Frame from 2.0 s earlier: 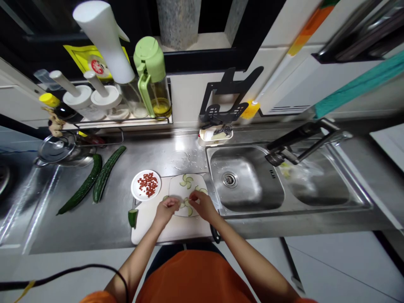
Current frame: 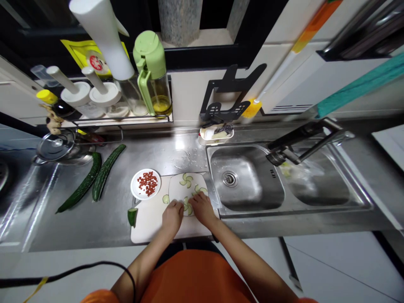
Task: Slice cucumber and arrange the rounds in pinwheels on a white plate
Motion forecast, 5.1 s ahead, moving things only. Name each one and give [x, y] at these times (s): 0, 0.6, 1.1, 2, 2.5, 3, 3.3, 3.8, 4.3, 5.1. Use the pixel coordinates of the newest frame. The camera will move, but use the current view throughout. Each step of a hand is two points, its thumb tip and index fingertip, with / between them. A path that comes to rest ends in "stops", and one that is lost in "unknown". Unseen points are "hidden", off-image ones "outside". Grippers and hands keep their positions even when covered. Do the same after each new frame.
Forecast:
thin cucumber slice: [166, 199] [166, 199] [166, 199] [175, 206] [179, 208] [178, 206] [176, 202] [173, 195] stops
left hand: [182, 207]/[184, 209] [163, 202]/[161, 197] [165, 202]/[163, 200] [174, 209]/[172, 209] [174, 204]/[179, 208] [174, 206]/[174, 202] [173, 202]/[172, 200] [170, 197]/[171, 197] [169, 196]/[170, 193] [169, 196]/[170, 193]
right hand: [193, 204]/[190, 204] [194, 207]/[190, 206] [196, 212]/[193, 212] [182, 207]/[179, 204] [181, 211]/[180, 212] [184, 206]/[182, 207] [185, 198]/[183, 198] [183, 191]/[180, 192] stops

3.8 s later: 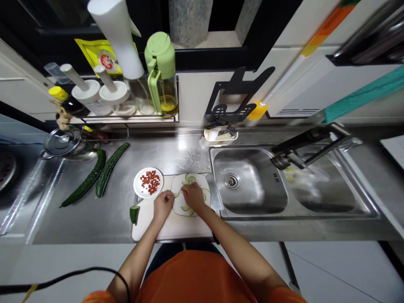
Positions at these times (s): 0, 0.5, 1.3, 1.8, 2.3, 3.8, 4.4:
thin cucumber slice: [167, 199] [167, 199] [167, 199] [167, 199] [169, 198] [175, 201] [178, 198]
left hand: [172, 196]/[173, 196] [171, 196]/[172, 192] [171, 196]/[172, 192] [166, 201]/[163, 196] [167, 201]/[167, 202] [174, 202]/[174, 200] [175, 197]/[175, 191]
right hand: [185, 191]/[182, 192] [184, 191]/[181, 192] [184, 193]/[182, 193] [188, 198]/[184, 197] [190, 204]/[186, 203] [178, 203]/[178, 204] [182, 204]/[182, 202]

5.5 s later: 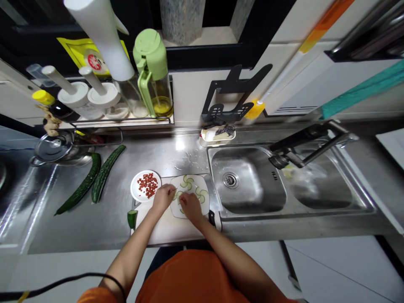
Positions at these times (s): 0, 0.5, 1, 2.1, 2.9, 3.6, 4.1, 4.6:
red goji berry: hidden hidden hidden hidden [146, 195] [165, 195] [178, 194] [178, 194]
left hand: [174, 191]/[175, 193] [173, 191]/[176, 187] [174, 191]/[176, 191] [156, 201]/[157, 198] [145, 196]/[147, 197] [162, 198]/[161, 203] [177, 194]/[176, 198] [175, 194]/[174, 196]
right hand: [183, 200]/[180, 201] [182, 198]/[180, 200] [180, 199]/[179, 200] [205, 202]/[201, 202] [196, 207]/[192, 208] [191, 205]/[189, 207] [185, 200]/[184, 201] [182, 200]/[178, 196]

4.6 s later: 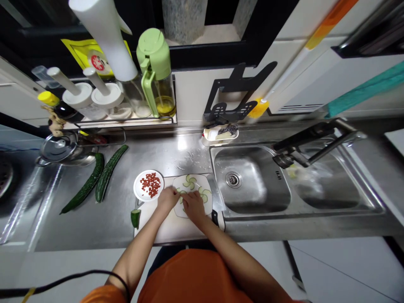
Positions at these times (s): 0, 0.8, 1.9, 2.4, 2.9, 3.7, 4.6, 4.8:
red goji berry: hidden hidden [141, 194] [188, 183] stops
left hand: [178, 194]/[177, 196] [152, 194]/[153, 197] [143, 194]/[144, 196] [186, 184]/[188, 184] [189, 183]/[190, 183] [188, 183]/[190, 182] [178, 187]/[180, 185] [158, 192]/[159, 190]
right hand: [185, 200]/[181, 196] [185, 199]/[181, 196] [189, 202]/[185, 202] [195, 195]/[192, 192] [195, 189]/[192, 184] [194, 188]/[191, 184] [196, 190]/[192, 185] [196, 193]/[193, 189]

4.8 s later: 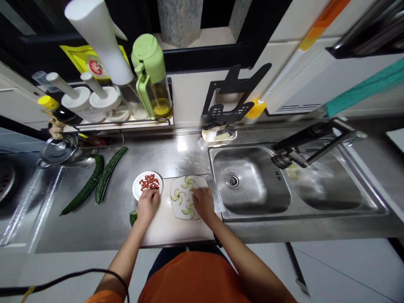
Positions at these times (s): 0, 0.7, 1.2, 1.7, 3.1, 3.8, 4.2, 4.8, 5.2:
red goji berry: hidden [142, 192] [145, 192] [199, 198] stops
red goji berry: hidden hidden hidden hidden hidden hidden [148, 196] [147, 196] [161, 198]
left hand: [157, 193]/[158, 191] [142, 193]/[142, 192] [145, 193]/[145, 194] [197, 199]/[198, 201] [199, 194]/[200, 194] [153, 199]/[154, 198] [147, 197]/[148, 197] [146, 195]/[147, 198] [160, 200]/[161, 200]
right hand: [195, 194]/[191, 191] [192, 201]/[188, 198] [195, 201]/[191, 198] [209, 202]/[205, 199] [208, 204]/[203, 197] [203, 206]/[199, 204] [196, 209]/[193, 209] stops

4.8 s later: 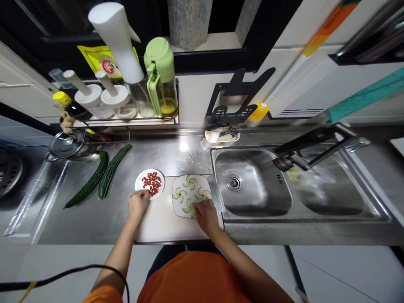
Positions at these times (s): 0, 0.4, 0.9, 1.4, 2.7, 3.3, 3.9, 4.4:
white square plate: [192, 196] [192, 196] [192, 196] [192, 196] [192, 196] [192, 196] [187, 197] [181, 200]
thin cucumber slice: [192, 209] [192, 209] [192, 209] [192, 209] [192, 209] [192, 209] [186, 213] [182, 217]
thin cucumber slice: [176, 197] [176, 197] [176, 197] [176, 197] [176, 197] [176, 196] [167, 197] [158, 200]
thin cucumber slice: [179, 191] [179, 191] [179, 191] [179, 191] [179, 191] [178, 190] [170, 190] [162, 191]
red goji berry: [180, 194] [180, 194] [180, 194] [180, 194] [180, 194] [180, 194] [171, 195] [165, 197]
red goji berry: [190, 183] [190, 183] [190, 183] [190, 183] [190, 183] [190, 182] [184, 180] [179, 180]
red goji berry: [149, 193] [163, 195] [190, 208] [191, 207] [191, 208] [190, 208] [185, 211] [180, 215]
left hand: [148, 192]/[149, 195] [162, 197]/[163, 197] [189, 210]/[191, 211] [190, 210]/[191, 210] [177, 206]/[174, 201] [179, 208]/[177, 202] [171, 211]/[169, 202] [162, 216]/[161, 205]
right hand: [197, 207]/[193, 208] [199, 207]/[195, 207] [199, 212]/[194, 210] [197, 213]/[192, 209] [210, 203]/[210, 196] [211, 200]/[209, 198] [209, 200]/[208, 198] [205, 204]/[207, 197]

